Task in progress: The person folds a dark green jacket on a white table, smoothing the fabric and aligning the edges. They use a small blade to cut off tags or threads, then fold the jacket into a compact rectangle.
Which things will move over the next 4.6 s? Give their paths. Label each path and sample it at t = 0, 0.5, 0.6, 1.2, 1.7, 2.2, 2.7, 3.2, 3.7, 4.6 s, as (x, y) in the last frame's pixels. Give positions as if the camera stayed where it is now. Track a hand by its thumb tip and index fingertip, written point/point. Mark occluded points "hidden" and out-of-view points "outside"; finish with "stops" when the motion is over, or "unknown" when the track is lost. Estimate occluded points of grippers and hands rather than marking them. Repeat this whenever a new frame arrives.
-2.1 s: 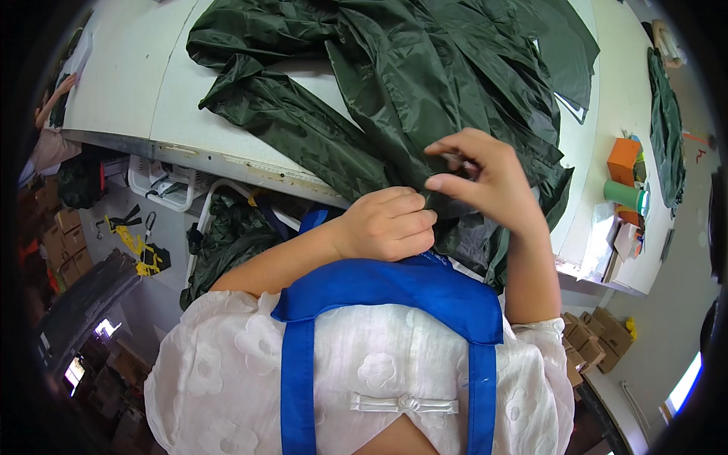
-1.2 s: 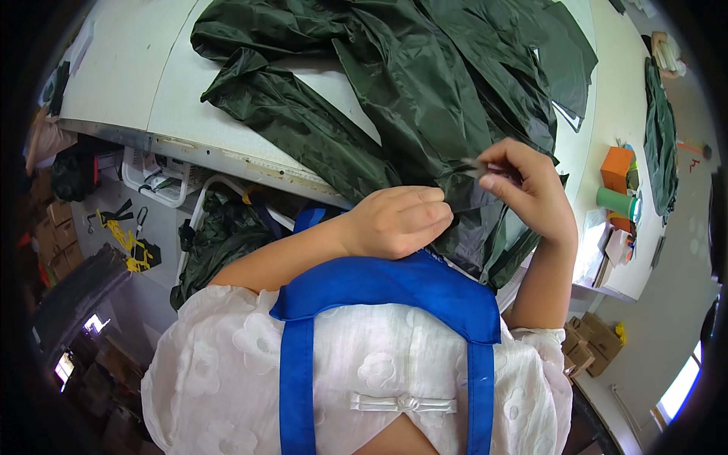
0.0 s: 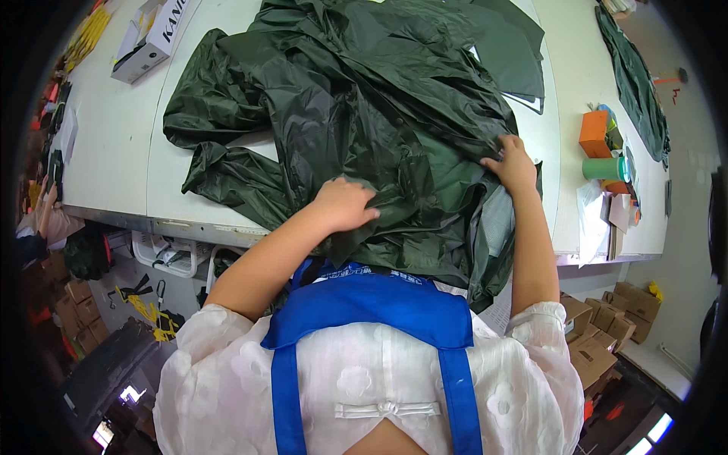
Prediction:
dark green jacket: (364, 148) (390, 135) (388, 125) (368, 143) (329, 154) (326, 162) (310, 165) (315, 171) (319, 154) (336, 151)
small thread snips: (467, 231) (482, 281) (479, 275) (443, 189) (405, 117) (448, 95) (356, 190) (378, 116) (401, 150) (440, 216)
left hand: (372, 211)/(371, 185) (364, 49)/(382, 46) (359, 85)/(357, 62) (303, 184)/(301, 140) (283, 187)/(306, 157) (271, 182)/(290, 154) (276, 180)/(299, 158) (276, 189)/(302, 164) (279, 202)/(284, 170) (354, 192)/(362, 175)
right hand: (489, 159)/(503, 140) (487, 290)/(484, 279) (478, 279)/(471, 264) (586, 88)/(578, 83) (407, 124)/(380, 95) (431, 100)/(426, 89) (343, 202)/(353, 177) (368, 140)/(350, 104) (438, 180)/(427, 168) (414, 207)/(410, 193)

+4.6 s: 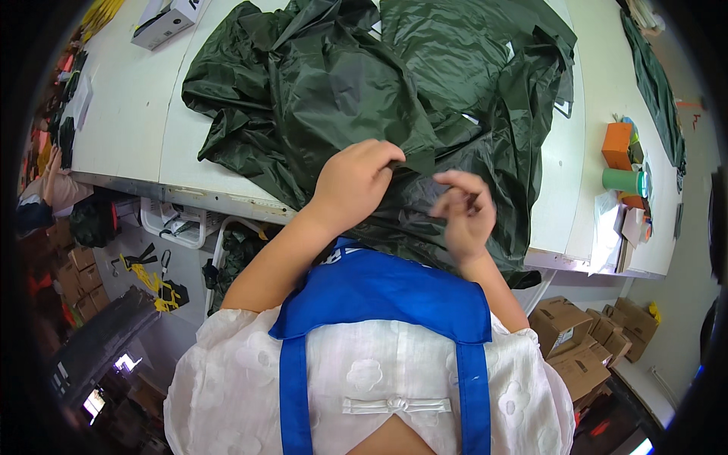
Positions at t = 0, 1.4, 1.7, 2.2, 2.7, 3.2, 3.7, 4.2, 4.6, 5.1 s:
dark green jacket: (370, 125) (382, 149) (364, 122) (365, 153) (375, 148) (398, 159) (415, 150) (376, 125) (355, 138) (346, 135)
small thread snips: (471, 202) hidden (439, 211) (513, 76) (455, 110) (427, 128) (455, 137) (496, 153) (540, 174) (514, 208)
left hand: (385, 169)/(395, 152) (400, 118)/(393, 96) (387, 93)/(396, 71) (373, 131)/(376, 96) (321, 152)/(329, 110) (343, 167)/(357, 128) (334, 155)/(350, 131) (440, 193)/(451, 157) (434, 223)/(447, 159) (410, 207)/(419, 192)
right hand: (446, 190)/(444, 175) (479, 123)/(473, 114) (431, 205)/(423, 191) (472, 91)/(480, 99) (423, 127)/(431, 127) (440, 127)/(438, 122) (639, 156)/(635, 161) (512, 149)/(483, 140) (497, 189)/(512, 182) (453, 194)/(479, 212)

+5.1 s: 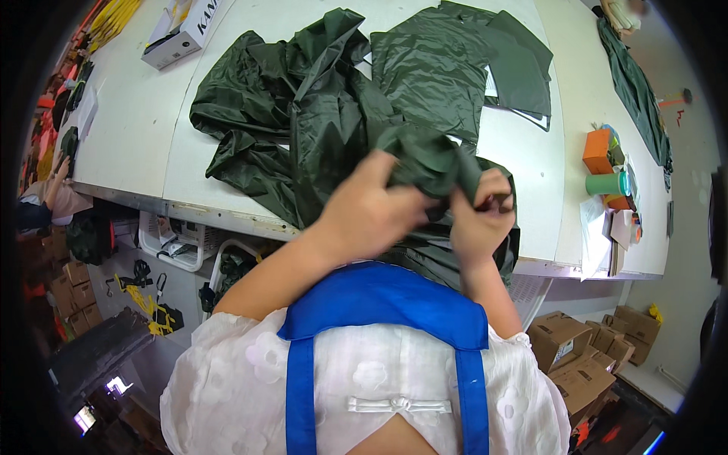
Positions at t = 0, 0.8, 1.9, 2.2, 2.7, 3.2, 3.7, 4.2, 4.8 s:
dark green jacket: (347, 148) (427, 176) (445, 187) (479, 178) (480, 168) (490, 156) (487, 156) (500, 156) (499, 153)
small thread snips: (494, 204) (588, 187) (572, 239) (566, 253) (572, 240) (578, 225) (567, 224) (553, 224) (544, 222)
left hand: (403, 209)/(410, 195) (428, 47)/outside (481, 182)/(494, 144) (516, 230)/(522, 218) (517, 209)/(525, 203) (524, 187)/(528, 187) (528, 188)/(536, 187) (527, 204)/(535, 199) (527, 198)/(537, 194)
right hand: (440, 197)/(463, 209) (575, 184)/(571, 183) (526, 255)/(537, 248) (555, 255)/(554, 242) (543, 224)/(534, 215) (562, 219)/(571, 214) (545, 239)/(566, 229) (546, 200)/(550, 198) (538, 220)/(556, 206)

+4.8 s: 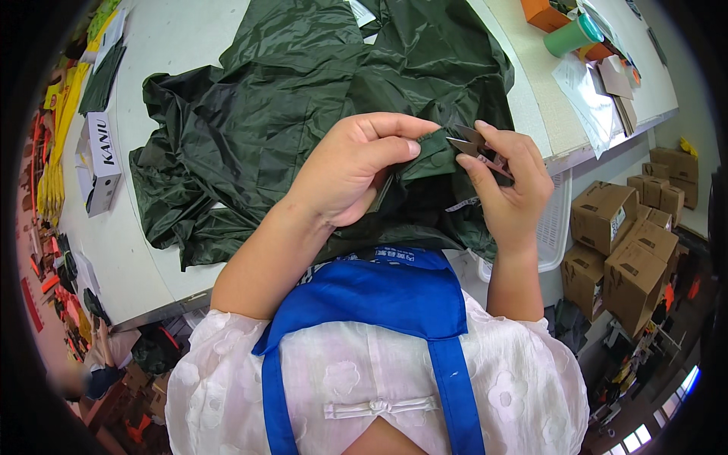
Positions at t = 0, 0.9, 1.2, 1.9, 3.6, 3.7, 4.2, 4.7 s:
dark green jacket: (318, 136) (312, 131) (315, 133) (338, 155) (327, 138) stops
small thread snips: (478, 152) (482, 153) (473, 155) (494, 131) (500, 124) stops
left hand: (415, 149)/(435, 129) (417, 157)/(439, 136) (422, 162)/(442, 141) (348, 124)/(369, 113) outside outside (205, 114)/(181, 98) (204, 192)/(187, 181)
right hand: (462, 157)/(477, 127) (466, 166)/(479, 132) (460, 165)/(474, 132) (467, 134)/(482, 114) outside outside (491, 31)/(493, 18) outside

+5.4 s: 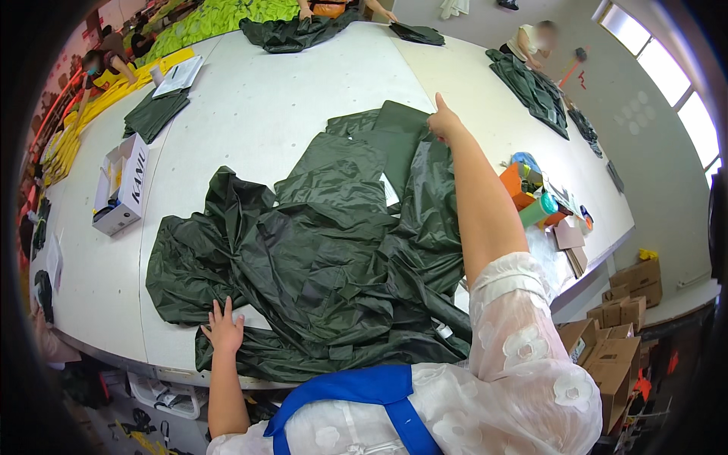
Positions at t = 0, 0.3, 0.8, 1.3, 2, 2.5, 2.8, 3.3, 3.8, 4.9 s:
dark green jacket: (318, 279) (318, 279) (318, 279) (316, 288) (321, 285) (289, 296) (284, 283) (312, 298) (277, 312) (284, 330)
small thread snips: (472, 289) (472, 289) (486, 273) (501, 267) (501, 267) (501, 267) (501, 267) (501, 267) (501, 267) hidden
left hand: (241, 319)/(227, 299) (242, 325)/(227, 304) (250, 345)/(233, 323) (245, 349)/(234, 329) (235, 327)/(223, 306) (207, 281)/(198, 259) (188, 317)/(189, 309) (282, 298)/(235, 267) (208, 316)/(203, 298) (268, 350)/(252, 333)
right hand: (431, 121)/(439, 95) (459, 195)/(472, 175) (487, 278)/(495, 267) (421, 285)/(418, 267) (416, 98)/(420, 70) (294, 236)/(297, 219) (358, 138)/(350, 141) (302, 392)/(288, 387) (315, 343)/(293, 314) (252, 341)/(253, 329)

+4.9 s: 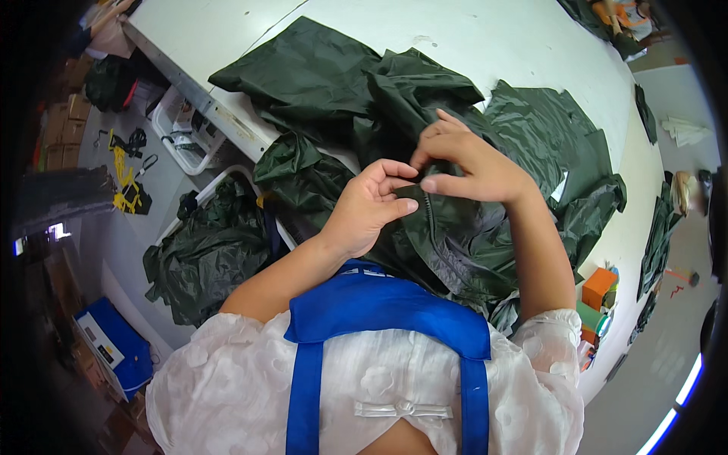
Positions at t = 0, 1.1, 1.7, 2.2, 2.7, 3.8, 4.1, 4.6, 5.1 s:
dark green jacket: (415, 193) (476, 211) (467, 208) (444, 203) (444, 210) (449, 218) (448, 224) (445, 221) (434, 203)
small thread snips: hidden hidden (577, 249) (508, 213) (525, 227) (537, 249) (527, 243) (564, 238) (483, 188)
left hand: (416, 205)/(413, 173) (442, 189)/(443, 177) (492, 202)/(497, 190) (481, 210)/(487, 195) (493, 202)/(506, 194) (490, 221)/(491, 225) (492, 227)/(492, 230) (490, 225)/(494, 223) (439, 208)/(443, 206)
right hand: (425, 185)/(425, 172) (537, 326)/(552, 315) (572, 259)/(574, 242) (489, 219)/(508, 197) (497, 220)/(505, 216) (528, 250)/(533, 227) (507, 247)/(524, 233) (524, 249)/(531, 209) (475, 197)/(456, 155)

